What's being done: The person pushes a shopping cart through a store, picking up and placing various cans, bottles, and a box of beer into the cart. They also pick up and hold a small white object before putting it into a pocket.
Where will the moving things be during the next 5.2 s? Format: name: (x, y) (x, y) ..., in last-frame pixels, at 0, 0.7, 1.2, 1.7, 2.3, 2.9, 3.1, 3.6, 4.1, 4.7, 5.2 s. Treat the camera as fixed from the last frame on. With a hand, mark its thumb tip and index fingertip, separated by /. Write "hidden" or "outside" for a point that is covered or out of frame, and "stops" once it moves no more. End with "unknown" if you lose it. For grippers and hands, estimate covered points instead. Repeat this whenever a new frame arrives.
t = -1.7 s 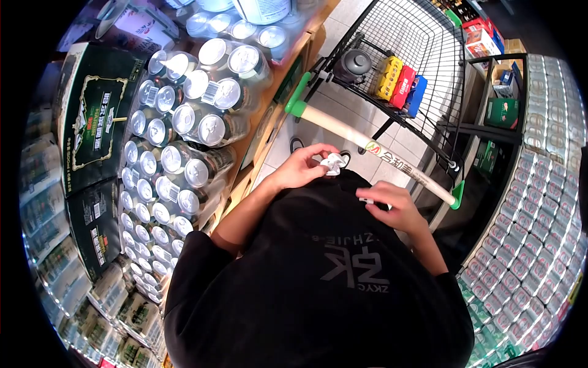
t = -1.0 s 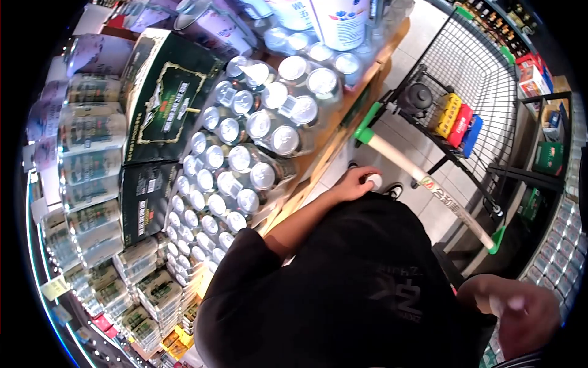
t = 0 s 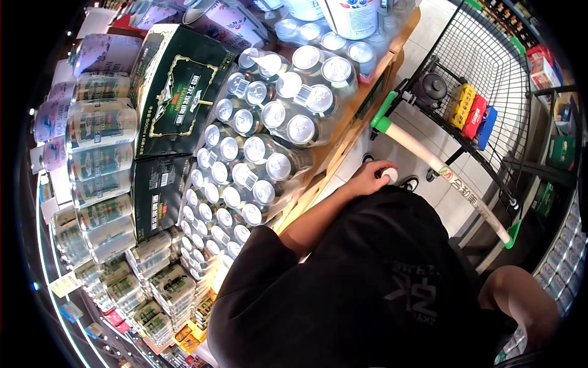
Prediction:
black wire shopping cart with green trim: (469, 106) (469, 106) (469, 106) (474, 99) (471, 96) (478, 77) (483, 66) (505, 53) hidden hidden hidden
small white earbud case: (390, 175) (438, 212) hidden hidden hidden hidden hidden hidden hidden hidden hidden
large lilac floral beer can with grey lid: (431, 89) (431, 89) (431, 89) (431, 89) (431, 89) (448, 74) (449, 68) (490, 46) hidden hidden hidden
left hand: (387, 178)/(395, 168) (432, 217)/(442, 208) (439, 128)/(438, 118) (420, 110)/(422, 106) (475, 94)/(481, 77) (451, 81)/(460, 60) (454, 75)/(457, 54) (508, 59)/(493, 28) unknown
right hand: (437, 352)/(444, 343) (432, 211)/(435, 195) (449, 242)/(443, 240) (472, 244)/(467, 240) (517, 217)/(523, 208) (540, 186)/(545, 174) (546, 175)/(550, 163) (557, 151)/(561, 142) unknown

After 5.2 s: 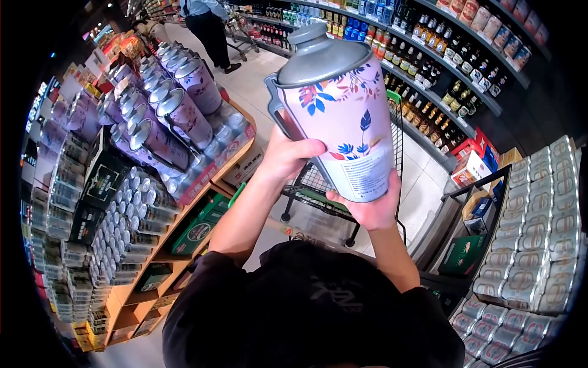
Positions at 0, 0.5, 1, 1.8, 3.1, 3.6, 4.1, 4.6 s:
large lilac floral beer can with grey lid: (338, 115) (318, 130) (327, 134) (284, 139) (224, 96) (214, 86) (213, 97) (213, 97)
left hand: (321, 144)/(318, 91) (249, 118)/(295, 88) (271, 129)/(308, 109) (260, 147)/(255, 116) (216, 78)/(195, 79) (197, 89)/(187, 85) (79, 174)/(87, 164) (94, 203)/(96, 177)
right hand: (397, 166)/(351, 147) (344, 223)/(403, 164) (340, 201)/(376, 158) (324, 181)/(331, 152) (210, 119)/(224, 86) (212, 117)/(223, 85) (317, 38)/(312, 35) (468, 336)/(452, 302)

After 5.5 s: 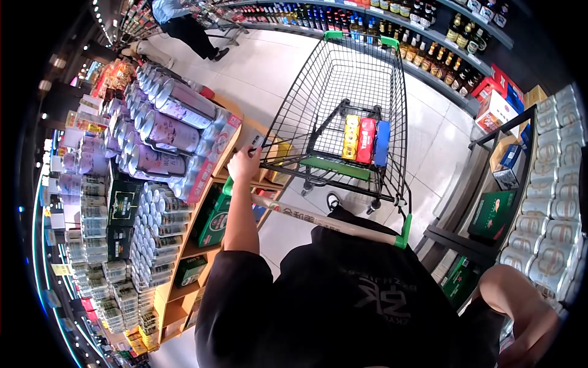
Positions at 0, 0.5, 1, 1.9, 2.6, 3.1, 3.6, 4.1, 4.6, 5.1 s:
black wire shopping cart with green trim: (345, 124) (339, 110) (333, 85) (337, 56) (324, 47) (356, 51) (378, 61) (386, 80) (374, 123) (338, 181)
left hand: (260, 150)/(252, 149) (260, 144)/(253, 143) (267, 125)/(257, 124) (309, 118)/(294, 127) (332, 104)/(304, 114) (380, 116)/(363, 120) (431, 124)/(414, 132) (450, 146)/(438, 155) (444, 181)/(431, 191) (405, 224)/(401, 240)

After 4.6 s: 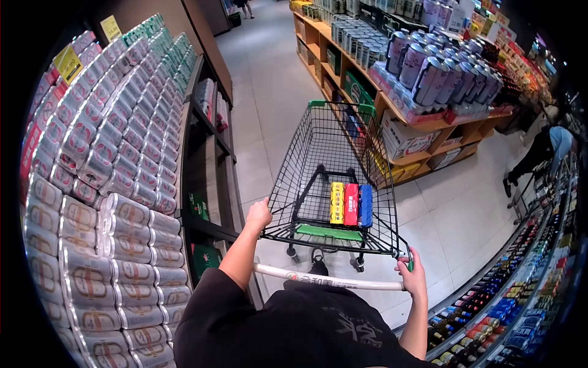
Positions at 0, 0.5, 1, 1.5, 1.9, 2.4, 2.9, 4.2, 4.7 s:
black wire shopping cart with green trim: (332, 182) (311, 136) (305, 107) (311, 99) (311, 88) (305, 72) (295, 60) (287, 27) (279, 24)
left hand: (264, 211)/(267, 200) (264, 164)/(258, 161) (247, 151)/(245, 153) (250, 128)/(249, 130) (251, 113)/(251, 115) (250, 91)/(250, 93) (250, 74)/(250, 76) (253, 54)/(253, 55) (252, 45)/(252, 46)
right hand: (401, 264)/(410, 247) (392, 194)/(395, 189) (383, 142)/(384, 142) (363, 34)/(357, 46) (345, 20)/(340, 29) (301, 9)/(298, 15) (292, 5)/(291, 9) (316, 33)/(317, 30) (310, 28)/(312, 27)

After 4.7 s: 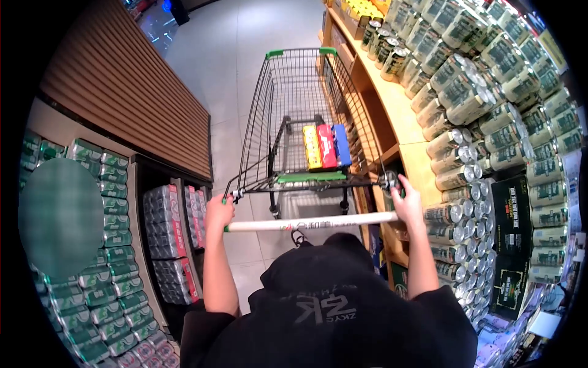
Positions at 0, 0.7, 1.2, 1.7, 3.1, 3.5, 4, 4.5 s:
black wire shopping cart with green trim: (306, 131) (298, 63) (287, 43) (284, 44) (280, 5) stops
yellow Harbin beer pack: (311, 147) (311, 147) (311, 147) (286, 69) outside outside outside outside
left hand: (231, 198)/(231, 200) (229, 116)/(224, 120) (288, 65)/(272, 67) (296, 67)/(278, 69) outside outside outside outside
right hand: (395, 189)/(400, 176) (368, 102)/(377, 89) (358, 74)/(360, 75) (344, 60)/(345, 60) (303, 13)/(293, 2) outside outside outside

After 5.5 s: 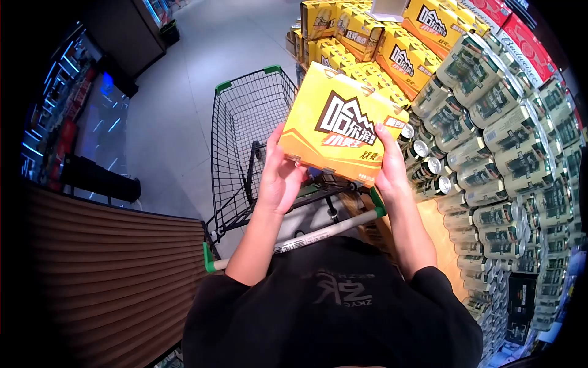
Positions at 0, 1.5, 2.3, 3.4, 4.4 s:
black wire shopping cart with green trim: (266, 161) (266, 161) (265, 127) (232, 84) (212, 49)
yellow Harbin beer pack: (343, 125) (395, 68) (390, 65) stops
left hand: (268, 145)/(284, 124) (399, 103)/(382, 69) (225, 164)/(208, 157) (181, 137)/(183, 144) (176, 78)/(175, 84)
right hand: (380, 126)/(371, 120) (393, 94)/(421, 88) (355, 176)/(363, 154) (285, 106)/(287, 92) (234, 77)/(240, 74)

